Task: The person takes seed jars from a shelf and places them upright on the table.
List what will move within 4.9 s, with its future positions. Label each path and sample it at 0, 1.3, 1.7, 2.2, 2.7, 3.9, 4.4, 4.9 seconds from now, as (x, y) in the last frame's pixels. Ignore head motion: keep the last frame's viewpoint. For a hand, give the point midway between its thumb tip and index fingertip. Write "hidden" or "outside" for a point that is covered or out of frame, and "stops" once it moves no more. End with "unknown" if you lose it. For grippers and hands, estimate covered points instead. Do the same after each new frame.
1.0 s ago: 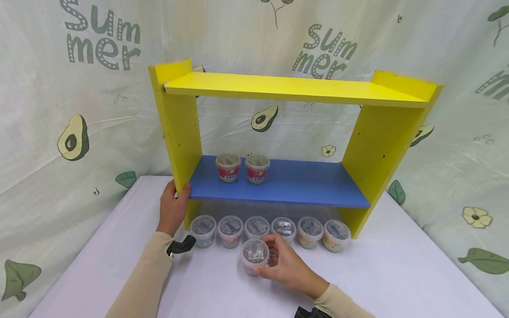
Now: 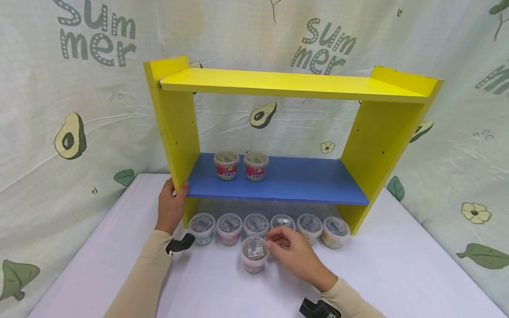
right hand: (267, 244) (284, 180) (281, 169) (271, 156) (264, 156) (259, 159) (259, 156) (263, 154)

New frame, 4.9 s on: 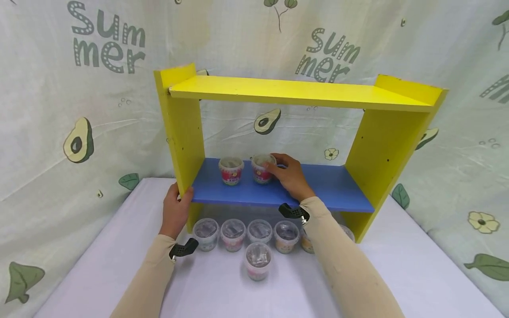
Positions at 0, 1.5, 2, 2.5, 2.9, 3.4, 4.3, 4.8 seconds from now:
clear seed jar with pink label: (263, 169) (300, 195) (298, 212) (298, 229) (294, 242) (290, 259) stops
right hand: (267, 160) (311, 189) (309, 205) (307, 220) (302, 233) (297, 251) (294, 257) (295, 254)

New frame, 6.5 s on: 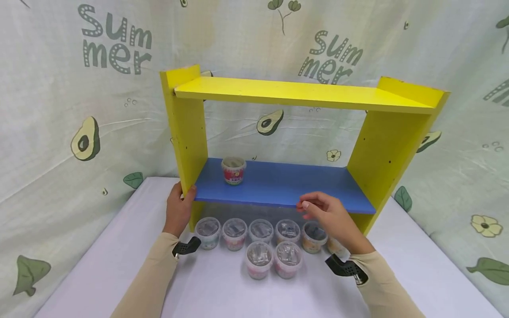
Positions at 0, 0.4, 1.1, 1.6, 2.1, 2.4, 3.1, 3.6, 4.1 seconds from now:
right hand: (303, 205) (299, 187) (280, 174) (260, 169) (246, 165) (240, 163) (237, 161) (236, 164) (238, 167)

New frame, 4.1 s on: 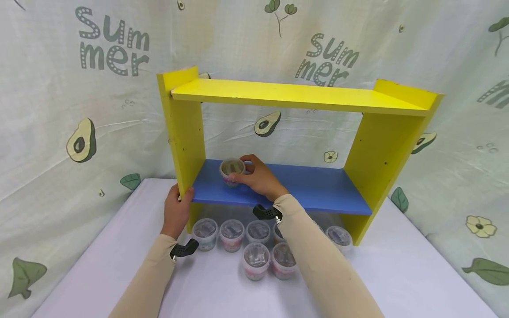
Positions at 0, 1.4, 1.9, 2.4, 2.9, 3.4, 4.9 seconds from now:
clear seed jar with pink label: (232, 171) (254, 166) (276, 174) (290, 185) (301, 197) (312, 217) (317, 262)
right hand: (235, 168) (258, 162) (281, 171) (297, 183) (311, 195) (322, 212) (324, 258)

